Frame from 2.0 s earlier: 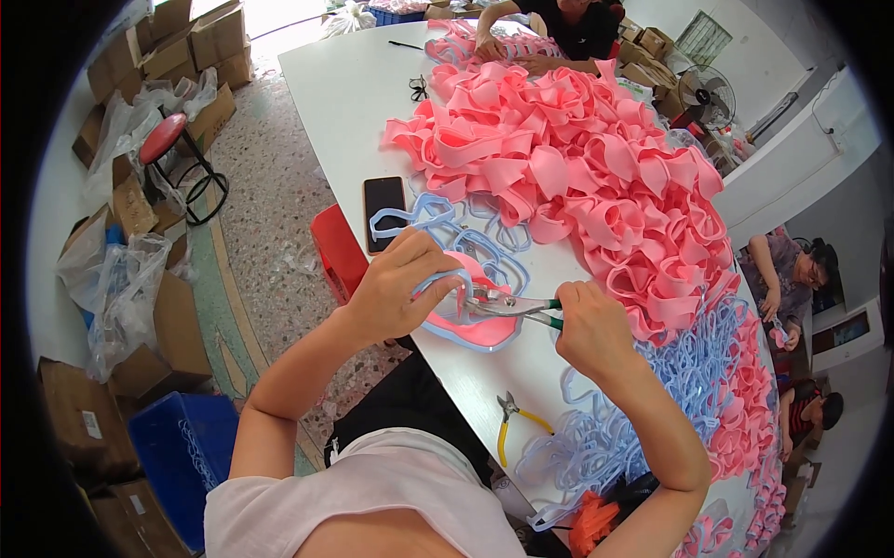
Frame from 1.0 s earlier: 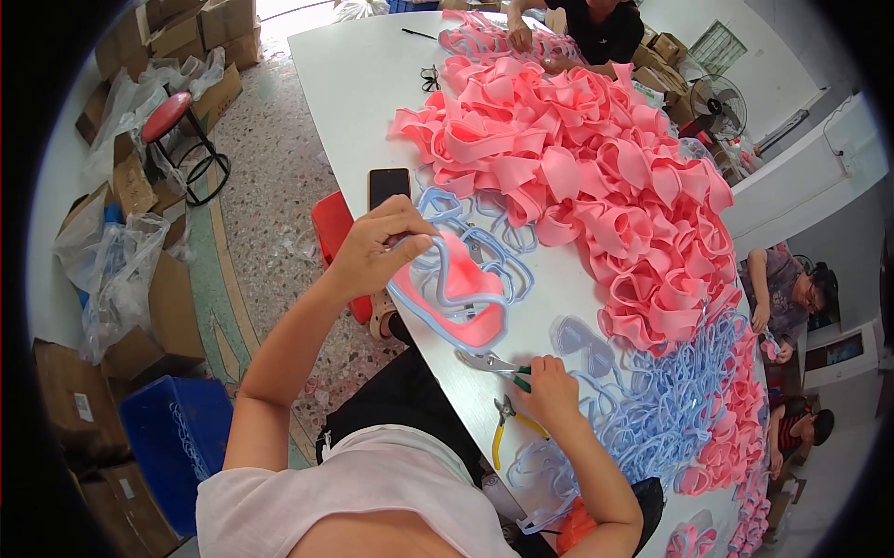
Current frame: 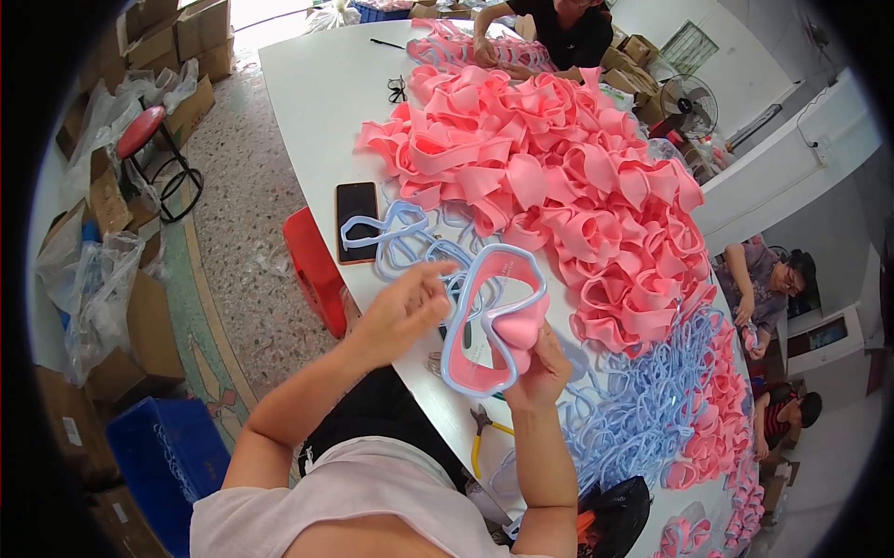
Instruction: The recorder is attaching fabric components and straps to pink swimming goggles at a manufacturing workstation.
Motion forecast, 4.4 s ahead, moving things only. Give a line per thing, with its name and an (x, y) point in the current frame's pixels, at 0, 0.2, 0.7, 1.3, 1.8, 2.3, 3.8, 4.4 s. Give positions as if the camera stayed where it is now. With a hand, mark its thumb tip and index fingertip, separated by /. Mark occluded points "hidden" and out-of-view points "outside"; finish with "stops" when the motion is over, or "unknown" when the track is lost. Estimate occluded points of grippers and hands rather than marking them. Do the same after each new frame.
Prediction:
assembled pink and blue goggles: (496, 319) (476, 322) (472, 314) (458, 283) (464, 284) (452, 290) (475, 313) (470, 305)
left hand: (443, 297)/(451, 270) (445, 311)/(454, 277) (450, 300)/(472, 280) (453, 323)/(452, 312) (480, 331)/(489, 320) (475, 327)/(489, 320) (469, 301)/(462, 276) (469, 293)/(470, 266)
right hand: (546, 331)/(516, 299) (518, 343)/(490, 317) (516, 323)/(507, 304) (496, 333)/(507, 308) (513, 330)/(517, 308) (496, 335)/(502, 313) (512, 323)/(517, 305) (510, 326)/(507, 315)

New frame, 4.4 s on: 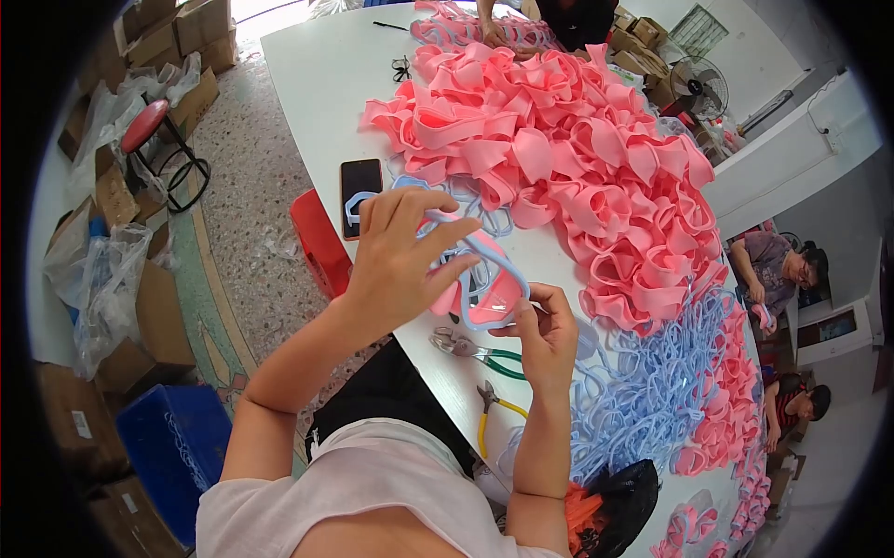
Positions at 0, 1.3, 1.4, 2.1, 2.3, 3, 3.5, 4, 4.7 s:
assembled pink and blue goggles: (475, 276) (525, 236) (524, 236) (517, 236) (509, 240) (512, 306) (631, 309) hidden hidden
clear goggle lens: hidden hidden hidden hidden hidden (576, 336) (576, 336) (576, 336) (559, 319)
left hand: (472, 263)/(473, 234) (480, 298)/(470, 287) (479, 298)/(468, 287) (489, 274)/(475, 258) (480, 284)/(466, 269) (478, 281)/(464, 279) (516, 293)/(522, 261) (427, 251)/(426, 224) (395, 262)/(398, 245)
right hand: (516, 298)/(513, 288) (503, 303)/(520, 305) (502, 303)/(519, 305) (526, 297)/(527, 300) (532, 297)/(524, 300) (559, 279)/(561, 289) (676, 306)/(681, 317) (734, 407)/(745, 404) (574, 331)/(580, 314)

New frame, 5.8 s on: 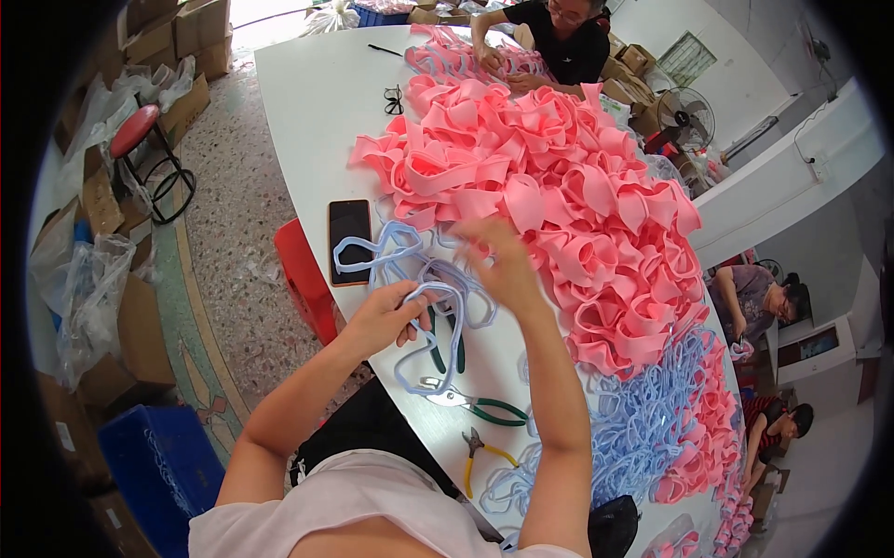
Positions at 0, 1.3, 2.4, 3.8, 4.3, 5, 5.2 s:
light blue goggle frame: (430, 339) (451, 389) (448, 410) (456, 413) (463, 414) stops
clear goggle lens: (430, 339) (451, 383) (448, 405) (455, 407) (462, 406) stops
pink silicone goggle skirt: hidden (456, 391) (450, 416) (457, 417) (464, 414) stops
left hand: (425, 301)/(433, 301) (415, 379)/(419, 365) (424, 393)/(425, 365) (418, 387)/(424, 376) (423, 388)/(428, 374) stops
right hand: (466, 248)/(472, 226) (506, 391)/(512, 365) (487, 413)/(489, 391) (521, 424)/(514, 397) (471, 458)/(473, 406) (489, 441)/(482, 398) (489, 443)/(484, 400)

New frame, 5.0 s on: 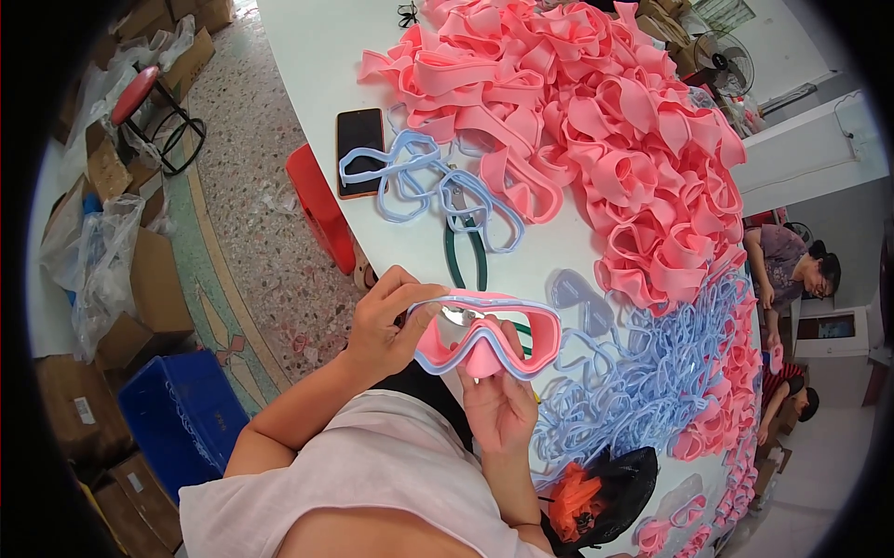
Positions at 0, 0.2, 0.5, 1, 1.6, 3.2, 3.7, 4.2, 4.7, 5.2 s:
light blue goggle frame: (485, 333) (484, 336) (484, 353) (484, 347) (486, 337) (507, 344) (499, 341) (503, 341) (494, 339) (480, 340)
clear goggle lens: (485, 324) (484, 326) (484, 343) (484, 337) (486, 329) (506, 336) (498, 332) (502, 333) (493, 331) (481, 334)
pink silicone goggle skirt: (486, 335) (486, 337) (484, 354) (484, 350) (486, 337) (509, 345) (501, 342) (505, 344) (495, 342) (482, 342)
left hand: (434, 306)/(441, 290) (436, 310)/(443, 294) (440, 320)/(447, 304) (438, 319)/(446, 303) (437, 311)/(442, 295) (457, 317)/(468, 300) (453, 310)/(462, 297) (454, 308)/(465, 296) (449, 307)/(454, 297) (434, 313)/(444, 297)
right hand: (506, 372)/(500, 320) (507, 374)/(503, 322) (504, 374)/(499, 333) (505, 379)/(505, 337) (454, 379)/(466, 336) (510, 357)/(496, 326) (456, 378)/(472, 339) (457, 377)/(474, 332) (480, 394)/(498, 318) (538, 336)/(541, 315)

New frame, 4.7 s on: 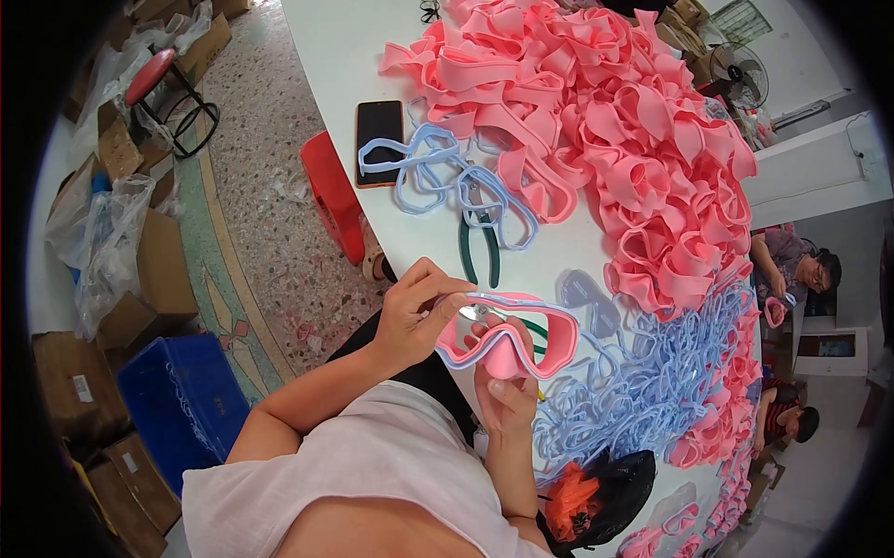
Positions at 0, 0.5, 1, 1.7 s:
light blue goggle frame: (506, 332) (493, 332) (486, 324) (496, 325)
clear goggle lens: (506, 324) (493, 327) (486, 317) (497, 320)
pink silicone goggle skirt: (507, 335) (494, 334) (487, 327) (500, 330)
left hand: (463, 298)/(469, 288) (450, 303)/(460, 287) (460, 309)/(466, 282) (463, 359)/(464, 330)
right hand: (489, 386)/(510, 312) (549, 332)/(553, 311) (535, 327)/(540, 307) (539, 337)/(550, 314)

